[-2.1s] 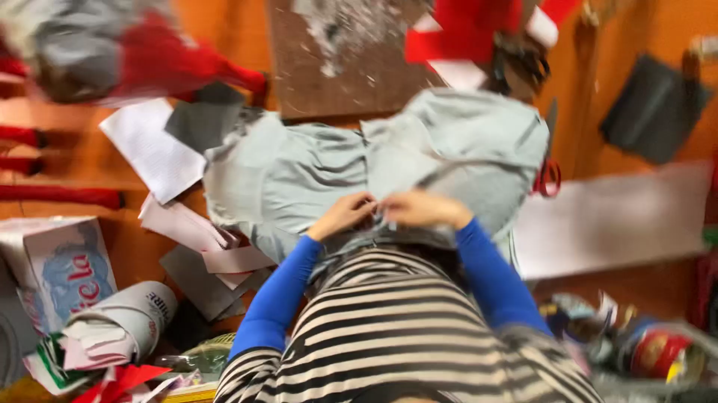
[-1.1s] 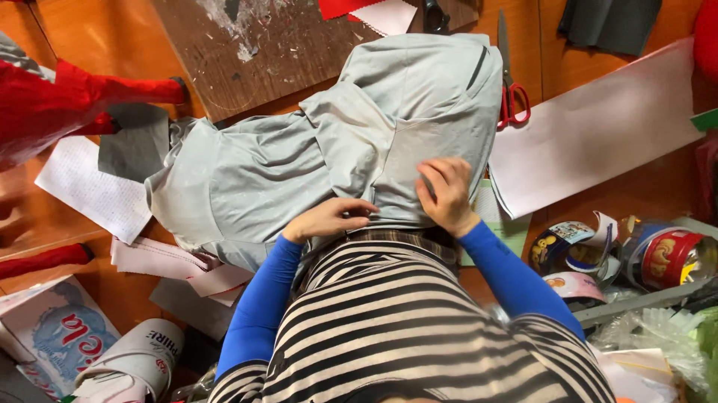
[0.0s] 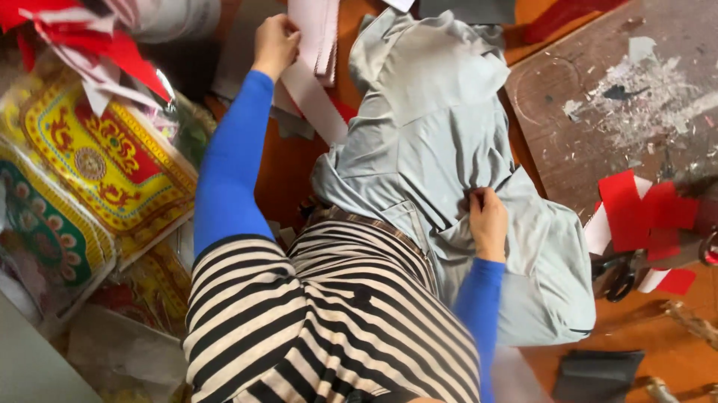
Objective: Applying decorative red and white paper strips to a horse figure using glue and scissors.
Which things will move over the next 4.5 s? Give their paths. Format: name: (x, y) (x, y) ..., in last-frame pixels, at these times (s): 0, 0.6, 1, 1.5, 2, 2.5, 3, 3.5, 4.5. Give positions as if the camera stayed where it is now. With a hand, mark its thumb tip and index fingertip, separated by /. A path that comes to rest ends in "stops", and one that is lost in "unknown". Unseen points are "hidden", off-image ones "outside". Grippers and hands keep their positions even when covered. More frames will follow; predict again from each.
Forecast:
stack of red and white paper strips: (314, 103) (314, 103) (312, 101) (380, 90) (645, 194) (619, 275) (555, 247) (604, 229) (650, 231)
left hand: (296, 31)/(297, 34) (279, 55)/(264, 46) (281, 66)/(276, 59) (373, 54)/(377, 45) (544, 176)/(597, 146) (573, 164)/(590, 168) (586, 206)/(608, 226) (587, 190)/(613, 191) (618, 150)/(627, 132)
right hand: (470, 193)/(473, 194) (470, 193)/(473, 192) (472, 191)/(475, 189) (477, 191)/(481, 176) (670, 210)/(713, 201) (630, 345)/(663, 350) (617, 244)/(601, 216) (614, 229)/(616, 217) (541, 193)/(571, 177)

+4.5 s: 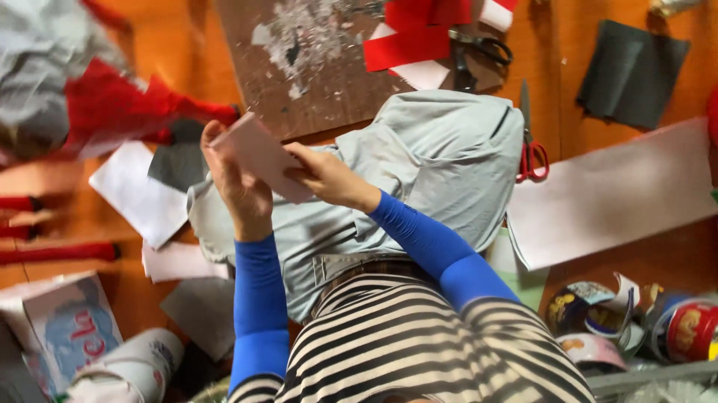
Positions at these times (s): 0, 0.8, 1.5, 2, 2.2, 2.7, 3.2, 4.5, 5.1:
stack of red and white paper strips: (265, 157) (316, 177) (315, 175) (287, 194) (287, 193) (315, 175) (338, 165) (257, 183) (254, 187)
red-handled scissors: (530, 146) (500, 151) (459, 158) (361, 213) (361, 216) (366, 200) (373, 158) (326, 219) (332, 224)
left hand: (225, 147)/(222, 131) (286, 147)/(308, 144) (299, 162)/(298, 148) (273, 187)/(251, 150) (273, 187)/(252, 147) (302, 200)/(298, 156) (324, 196)/(314, 155) (223, 193)/(240, 175) (223, 198)/(240, 183)
right hand: (292, 174)/(280, 150) (546, 151)/(550, 137) (444, 155)/(441, 132) (378, 239)/(349, 220) (377, 239)/(350, 221) (393, 195)/(360, 215) (349, 172)/(351, 145) (345, 240)/(324, 222) (359, 236)/(333, 228)

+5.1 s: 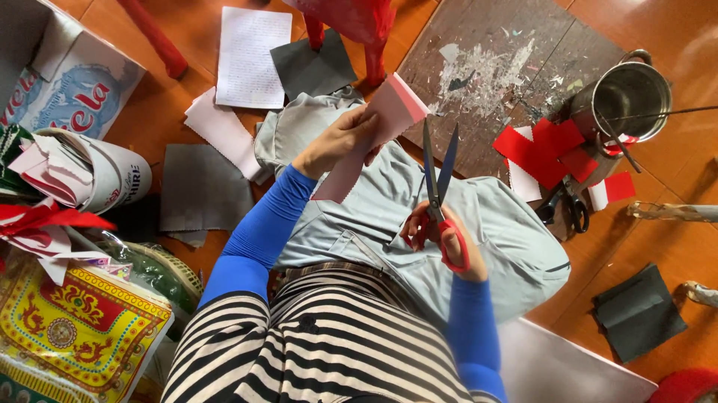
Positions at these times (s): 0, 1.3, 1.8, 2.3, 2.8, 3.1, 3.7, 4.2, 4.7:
stack of red and white paper strips: (372, 134) (368, 146) (423, 157) (445, 119) (442, 112) (453, 102) stops
red-handled scissors: (438, 209) (499, 163) (529, 157) stops
thin glue brush stick: (620, 146) (620, 146) (620, 146) (620, 146) (601, 115) (598, 119) outside outside outside
left hand: (378, 119)/(391, 122) (381, 133)/(392, 124) (432, 132)/(434, 142) (420, 140)/(420, 131) (416, 131)/(411, 118) (405, 125)/(400, 107) (396, 87)/(400, 60) (392, 69)/(377, 51) (393, 69)/(386, 60)
right hand: (455, 236)/(415, 214) (492, 149)/(489, 147) (459, 145)/(453, 139) (559, 148)/(585, 136) (605, 156)/(613, 156) (605, 155)/(609, 153) (466, 88)/(468, 72) (475, 86)/(473, 72) (460, 94)/(456, 78)

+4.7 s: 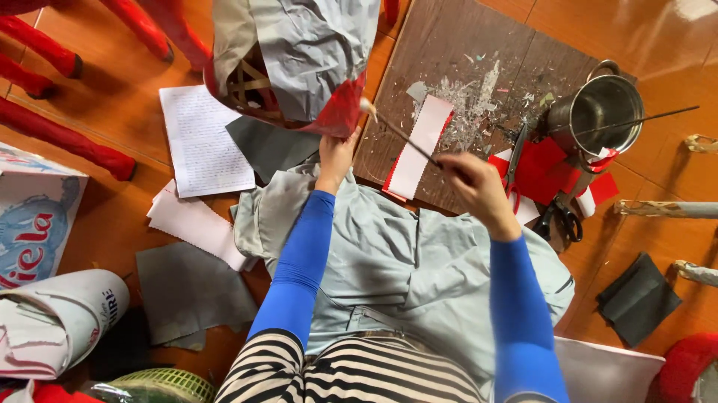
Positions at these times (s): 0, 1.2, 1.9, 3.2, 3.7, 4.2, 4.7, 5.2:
thin glue brush stick: (404, 137) (382, 66) hidden (585, 138) (438, 114) (415, 203) (428, 204) (450, 144)
left hand: (358, 128)/(349, 119) (363, 128)/(362, 115) (394, 156)/(382, 151) (393, 160)/(395, 154) (396, 156)/(391, 168) (396, 164)/(401, 165) stops
right hand: (446, 173)/(438, 158) (371, 111)/(365, 86) (485, 225)/(493, 206) (559, 185)/(556, 171) (439, 153)/(435, 140) (427, 244)/(426, 231) (432, 243)/(431, 232) (447, 188)/(447, 171)

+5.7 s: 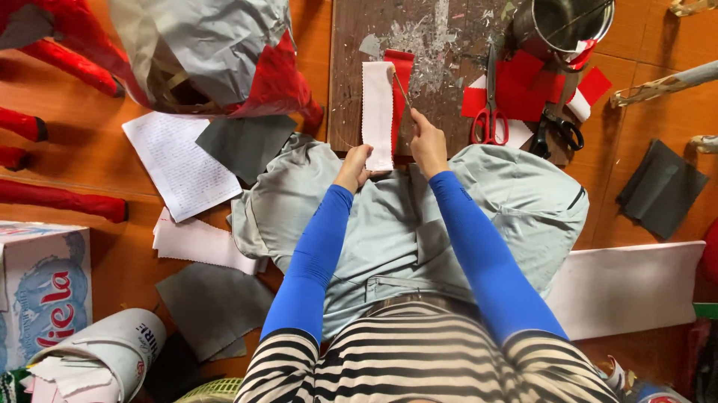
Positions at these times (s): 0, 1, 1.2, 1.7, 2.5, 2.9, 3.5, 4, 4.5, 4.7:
red and white serrated paper strip: (377, 115) (376, 116) (375, 121) (371, 122) (360, 154) (269, 190) (123, 165) (106, 169) (103, 177) (123, 154)
thin glue brush stick: (401, 90) (506, 42) (526, 33) (536, 52) stops
left hand: (371, 146)/(377, 146) (374, 149)/(380, 147) (377, 150)/(381, 150) (377, 145)/(380, 145) (378, 166)/(376, 153) (231, 194)/(219, 193) (75, 121)/(104, 133) (67, 108)/(90, 102) (65, 112)/(86, 102) (84, 90)/(111, 98)
right hand: (415, 123)/(411, 108) (477, 57)/(489, 42) (545, 35)/(538, 38) (386, 171)/(382, 160) (396, 170)/(399, 158) (365, 146)/(361, 132) (287, 87)/(292, 100) (279, 99)/(274, 103) (270, 100)/(261, 93) (283, 91)/(274, 87)

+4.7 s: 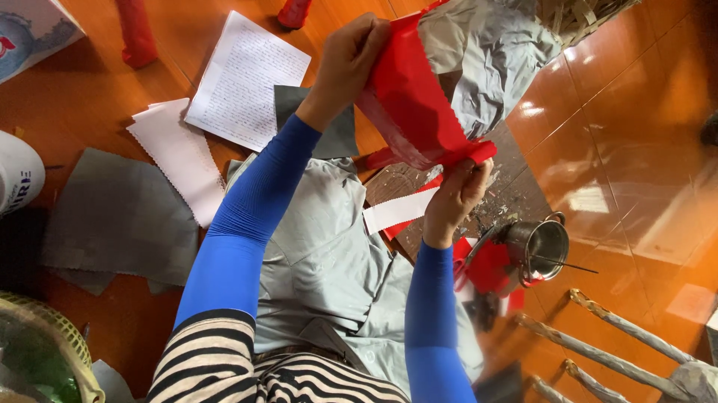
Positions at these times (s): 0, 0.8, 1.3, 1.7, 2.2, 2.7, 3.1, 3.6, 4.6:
red and white serrated paper strip: (415, 101) (425, 112) (475, 113) (497, 120) (494, 121) (457, 111) stops
red and white serrated paper strip: hidden hidden hidden hidden hidden hidden hidden (423, 201) (408, 192)
left hand: (385, 25)/(379, 41) (398, 37)/(413, 26) (376, 36)/(391, 13) (401, 43)/(423, 12) (399, 37)/(422, 14) (376, 43)/(396, 19) (337, 118)/(344, 127) (394, 195)/(391, 198) (390, 202)/(392, 204)
right hand: (471, 161)/(467, 152) (468, 150)/(483, 133) (467, 160)/(502, 141) (465, 143)/(500, 120) (483, 157)/(503, 124) (469, 155)/(497, 120) (416, 226)/(423, 219) (408, 223)/(413, 219) (549, 290)/(549, 289)

